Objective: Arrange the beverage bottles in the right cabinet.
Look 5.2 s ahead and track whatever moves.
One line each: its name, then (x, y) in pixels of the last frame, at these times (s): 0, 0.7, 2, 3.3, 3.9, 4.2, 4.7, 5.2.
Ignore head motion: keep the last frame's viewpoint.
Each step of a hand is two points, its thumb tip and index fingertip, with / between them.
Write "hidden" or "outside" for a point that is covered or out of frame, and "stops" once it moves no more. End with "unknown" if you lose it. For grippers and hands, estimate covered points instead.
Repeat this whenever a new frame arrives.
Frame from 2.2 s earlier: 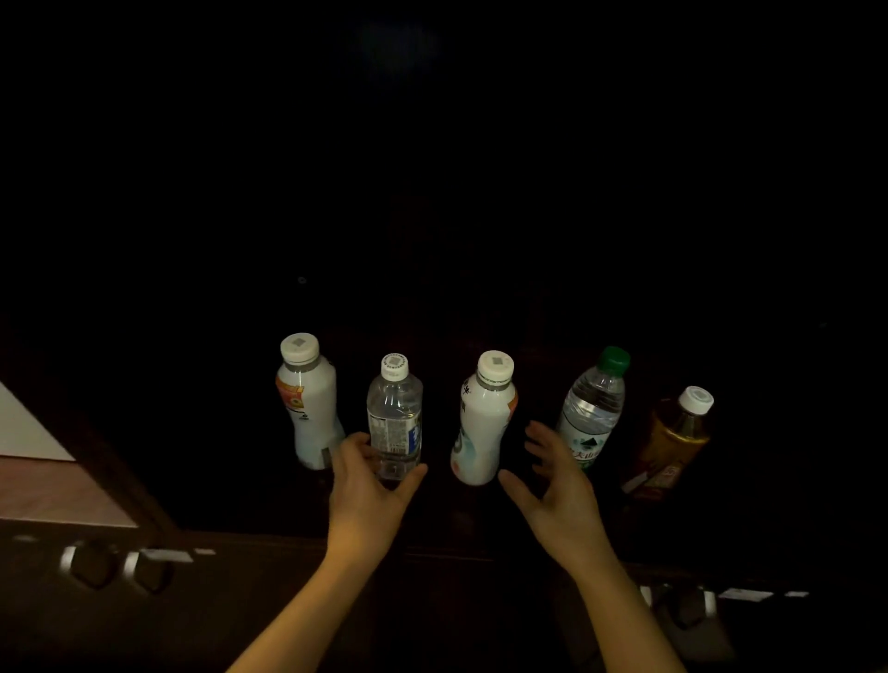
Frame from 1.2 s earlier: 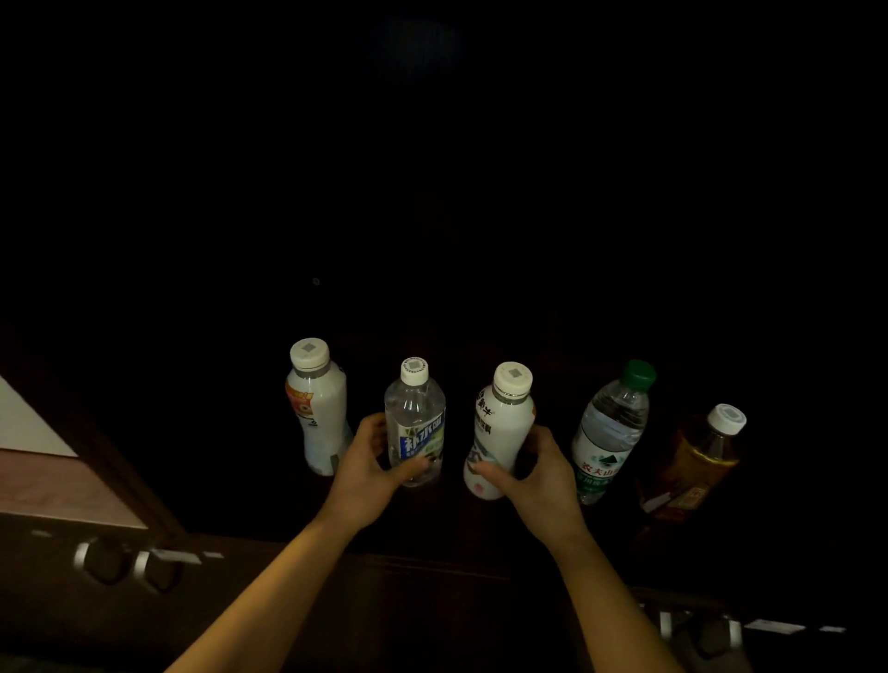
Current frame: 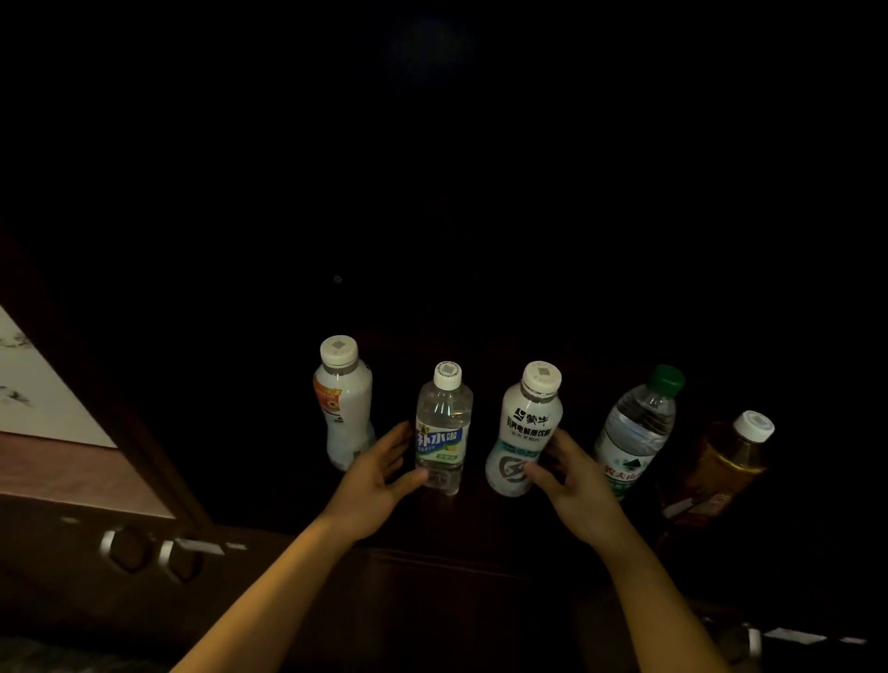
white drink bottle: (346, 405) (346, 405) (351, 407) (367, 414) stops
clear bottle with blue label: (443, 430) (437, 430) (441, 426) (421, 424) stops
white drink bottle: (524, 430) (524, 429) (524, 429) (524, 429) (524, 429) (522, 430) (478, 426) (478, 429)
left hand: (425, 476)/(408, 422) (354, 446)/(298, 406) (340, 425)/(342, 388) (349, 409)/(368, 395) stops
right hand: (525, 469)/(531, 425) (458, 497)/(476, 453) (434, 444)/(460, 403) (413, 448)/(446, 402) (531, 473)/(568, 437) (505, 464)/(529, 423) (463, 460)/(489, 417) (555, 514)/(554, 506)

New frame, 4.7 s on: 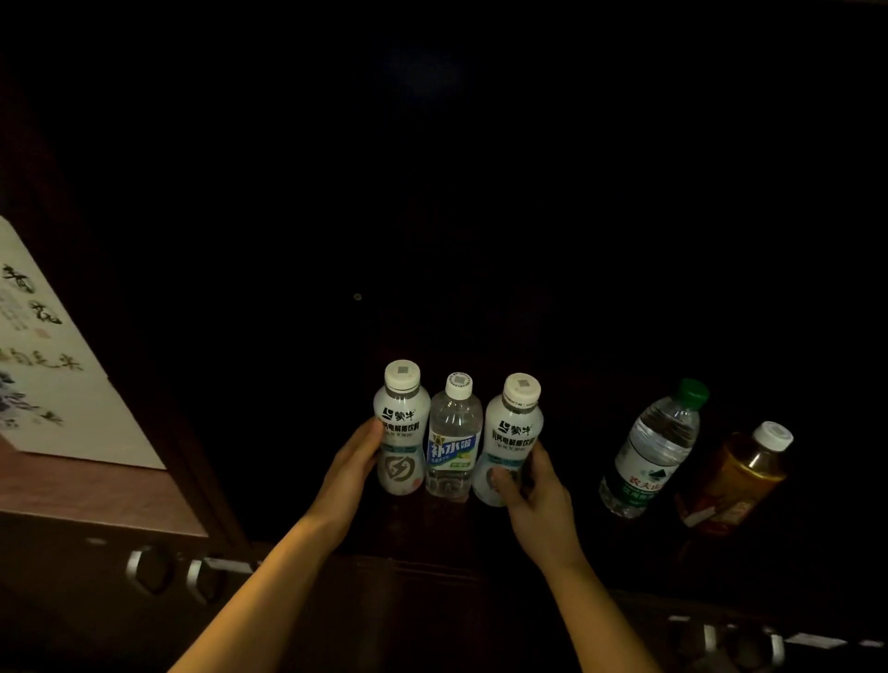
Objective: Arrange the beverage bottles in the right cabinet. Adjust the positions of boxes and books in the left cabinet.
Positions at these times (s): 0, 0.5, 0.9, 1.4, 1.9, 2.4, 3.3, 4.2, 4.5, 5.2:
green-capped water bottle: (653, 450) (653, 450) (653, 450) (615, 448) (563, 446) stops
amber tea bottle: (735, 480) (735, 480) (735, 480) (735, 480) (735, 480) (735, 480) (661, 469) (613, 462) stops
left hand: (382, 422)/(393, 409) (381, 425)/(397, 408) (381, 426)/(401, 413) (382, 425)/(399, 411) (380, 424)/(402, 412) (381, 424)/(394, 409) (381, 425)/(398, 412) (380, 428)/(377, 405) (361, 426)/(351, 388) outside
right hand: (493, 473)/(515, 430) (583, 525)/(583, 517) (647, 500)/(685, 466) (599, 480)/(629, 448) (549, 485)/(586, 443) (721, 546)/(737, 550) (645, 487)/(674, 455) (604, 484)/(659, 441) (629, 472)/(683, 422) (205, 583)/(227, 508)

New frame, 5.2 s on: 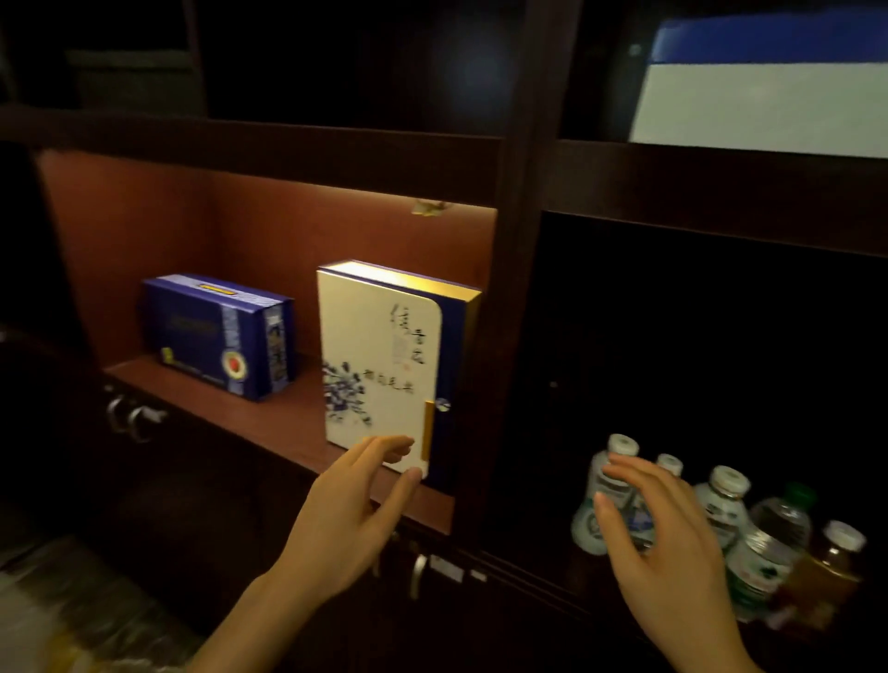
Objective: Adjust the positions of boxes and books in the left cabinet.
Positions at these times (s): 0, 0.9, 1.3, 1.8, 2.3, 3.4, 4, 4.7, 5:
blue tea gift box: (219, 334) (219, 334) (219, 334) (219, 334) (218, 331) (217, 328) (253, 337) (278, 354) (280, 356)
left hand: (418, 470)/(417, 440) (95, 462)/(96, 446) (125, 384)/(122, 373) (126, 334)/(120, 327) (148, 293)/(142, 298) (161, 282)/(169, 289) (197, 289)/(208, 296) (213, 297)/(224, 306) (219, 300)/(225, 305)
right hand: (600, 502)/(599, 471) (229, 435)/(223, 427) (218, 370)/(223, 349) (228, 332)/(257, 310) (231, 314)/(271, 304) (242, 315)/(276, 308) (277, 329)/(302, 317) (334, 349)/(341, 344) (390, 365)/(444, 366)

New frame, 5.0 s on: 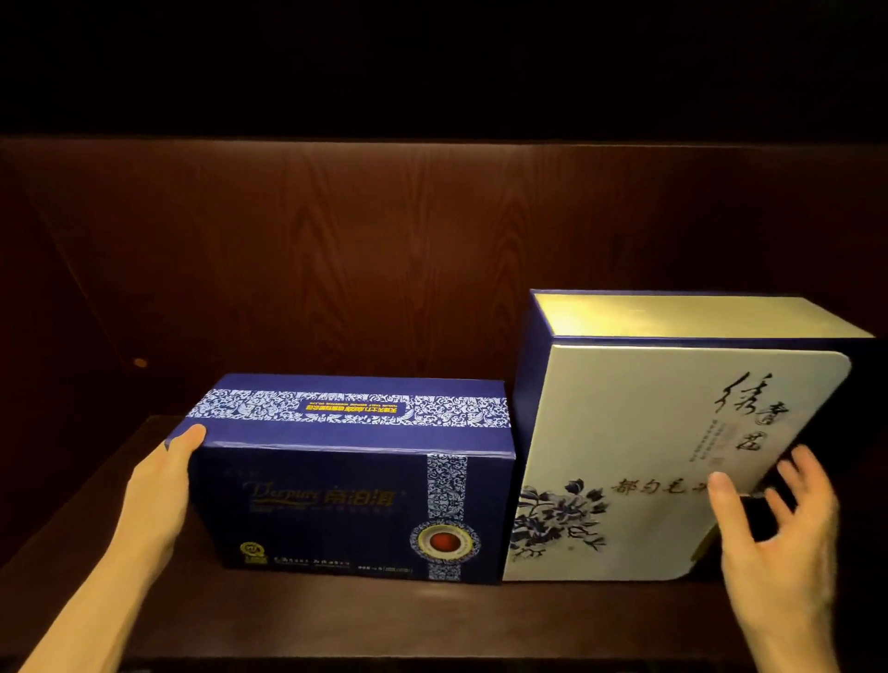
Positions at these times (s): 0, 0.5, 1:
right hand: (714, 477)/(801, 449) (716, 473)/(823, 444) (711, 477)/(818, 441)

